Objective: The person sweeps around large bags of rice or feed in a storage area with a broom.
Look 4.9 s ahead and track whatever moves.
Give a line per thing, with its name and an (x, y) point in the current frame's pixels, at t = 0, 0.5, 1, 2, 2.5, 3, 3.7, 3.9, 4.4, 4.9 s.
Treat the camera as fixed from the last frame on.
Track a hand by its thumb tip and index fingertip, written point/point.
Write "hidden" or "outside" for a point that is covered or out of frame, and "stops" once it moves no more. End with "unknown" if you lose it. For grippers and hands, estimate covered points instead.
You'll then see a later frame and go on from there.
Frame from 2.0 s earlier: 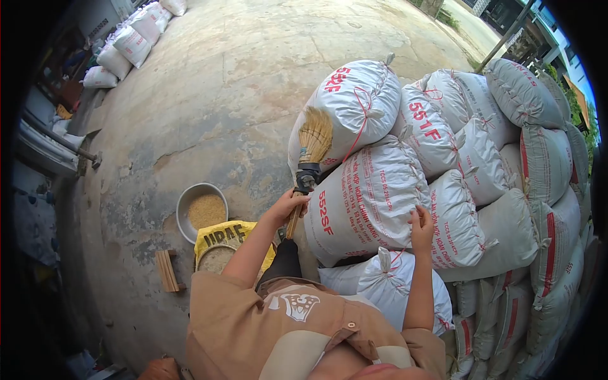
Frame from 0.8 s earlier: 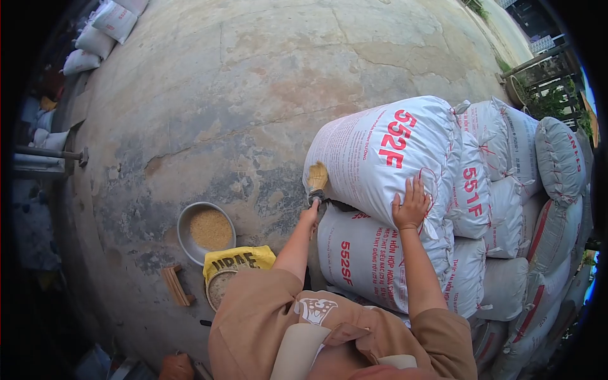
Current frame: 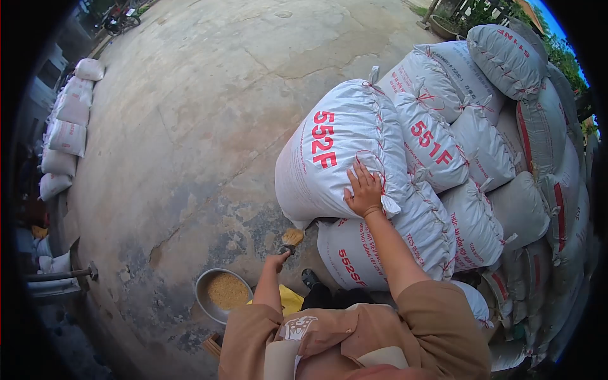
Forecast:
short straw hand broom: (290, 245) (306, 240) (455, 306) (496, 281) (476, 275) (463, 272) (475, 267) (453, 275) (468, 277) (462, 307)
left hand: (290, 251)/(282, 264) (311, 266)/(311, 278) (440, 330)/(434, 339) (476, 309)/(477, 300) (478, 305)/(476, 295) (478, 305)/(475, 295) (477, 305)/(473, 294) (480, 304)/(476, 294) stops
right hand: (347, 189)/(349, 171) (352, 213)/(357, 189) (438, 335)/(432, 327) (493, 300)/(492, 296) (476, 289)/(470, 293) (463, 284)/(457, 289) (474, 278)/(468, 284) (453, 281)/(450, 287) (468, 289)/(461, 295) (463, 319)/(457, 326)

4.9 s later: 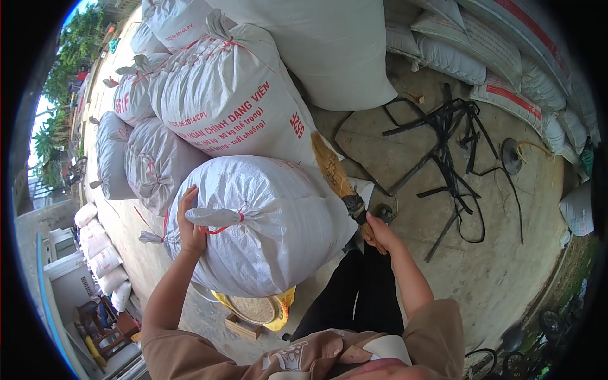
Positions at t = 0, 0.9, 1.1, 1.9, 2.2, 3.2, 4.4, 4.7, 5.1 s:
short straw hand broom: (345, 190) (521, 232) hidden (518, 32) hidden (467, 23) (428, 10) outside hidden
left hand: (201, 212)/(196, 191) (172, 202)/(172, 197) (192, 179)/(190, 176) (301, 74)/(286, 87) outside outside outside stops
right hand: (367, 212)/(362, 231) (511, 278)/(506, 275) (587, 220)/(582, 224) (541, 74)/(536, 66) unknown

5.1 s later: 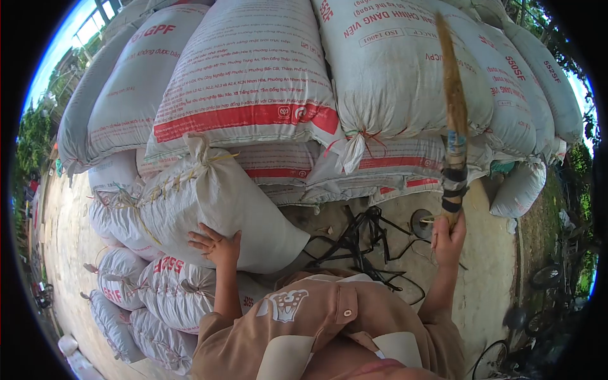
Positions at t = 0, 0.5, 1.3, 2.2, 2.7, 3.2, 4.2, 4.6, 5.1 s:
short straw hand broom: (456, 142) (396, 178) (446, 139) (500, 162) (503, 101) (504, 116) (517, 198) (492, 192) (473, 200)
right hand: (442, 216)/(444, 205) (397, 239)/(405, 223) (445, 206)/(456, 188) (489, 197)/(483, 197) (520, 144)/(520, 144) (516, 173)/(520, 169) (507, 215)/(500, 210) (488, 211)/(481, 210) (472, 214)/(464, 215)

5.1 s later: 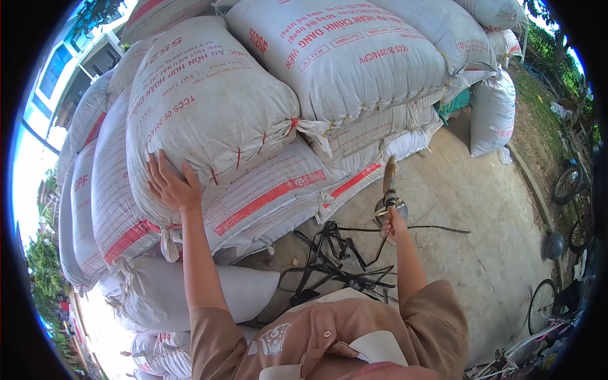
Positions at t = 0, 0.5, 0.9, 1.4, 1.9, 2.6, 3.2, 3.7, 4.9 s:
short straw hand broom: (389, 187) (353, 176) (354, 179) (331, 191) (366, 214) (299, 195) (329, 234) (330, 236) (319, 235)
right hand: (394, 205)/(384, 211) (381, 199)/(371, 206) (382, 207)/(370, 213) (353, 223)/(356, 227) (377, 237)/(385, 236) (319, 224)/(328, 224) (353, 262)/(361, 261) (347, 252)/(357, 251) (344, 259)/(354, 254)

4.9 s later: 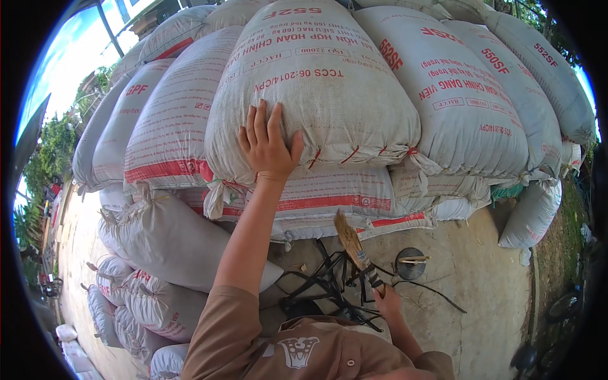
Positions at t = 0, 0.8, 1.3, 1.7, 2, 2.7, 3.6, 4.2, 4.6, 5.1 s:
short straw hand broom: (361, 258) (297, 268) (263, 247) (303, 255) (294, 278) (419, 208) (457, 214) (437, 216) (462, 211) (456, 216)
left hand: (296, 130)/(275, 105) (225, 198)/(211, 168) (220, 193)/(216, 168) (221, 194)/(218, 170) (218, 197)/(216, 169) (388, 148)/(385, 117) (416, 125)/(415, 104) stops
right hand: (375, 290)/(383, 289) (317, 295)/(326, 289) (270, 275)/(285, 276) (303, 280)/(317, 286) (305, 311)/(315, 314) (431, 235)/(428, 237) (453, 238)/(449, 236) (442, 249)/(446, 241) (467, 236)/(461, 236) (457, 244)/(455, 241)

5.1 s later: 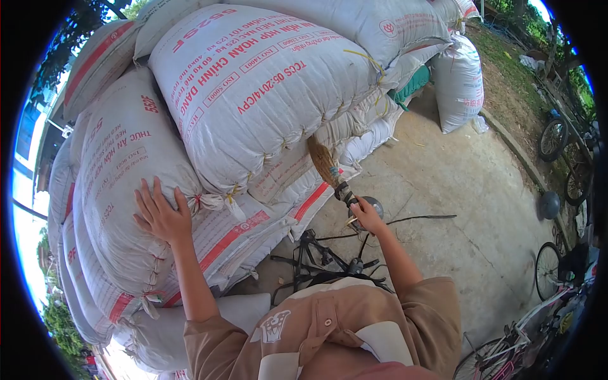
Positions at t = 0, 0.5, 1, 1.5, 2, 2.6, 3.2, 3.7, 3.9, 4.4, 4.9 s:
short straw hand broom: (334, 178) (301, 209) (322, 201) (381, 162) (396, 139) (376, 176) (416, 144) (464, 97) (445, 82) (448, 74) (388, 128)
left hand: (173, 188)/(155, 178) (172, 188)/(155, 177) (173, 188)/(155, 178) (172, 189)/(155, 180) (170, 190)/(153, 183) (171, 196)/(154, 186) (226, 154)/(196, 140) (303, 73)/(279, 63) (304, 71)/(281, 61) (305, 70)/(285, 58) (306, 70)/(286, 59)
right hand: (353, 205)/(353, 200) (337, 223)/(336, 214) (353, 222)/(355, 215) (396, 195)/(396, 189) (407, 183)/(406, 174) (381, 217)/(383, 213) (426, 203)/(429, 182) (462, 113)/(459, 118) (459, 112)/(455, 111) (453, 93)/(448, 101) (414, 139)/(415, 140)

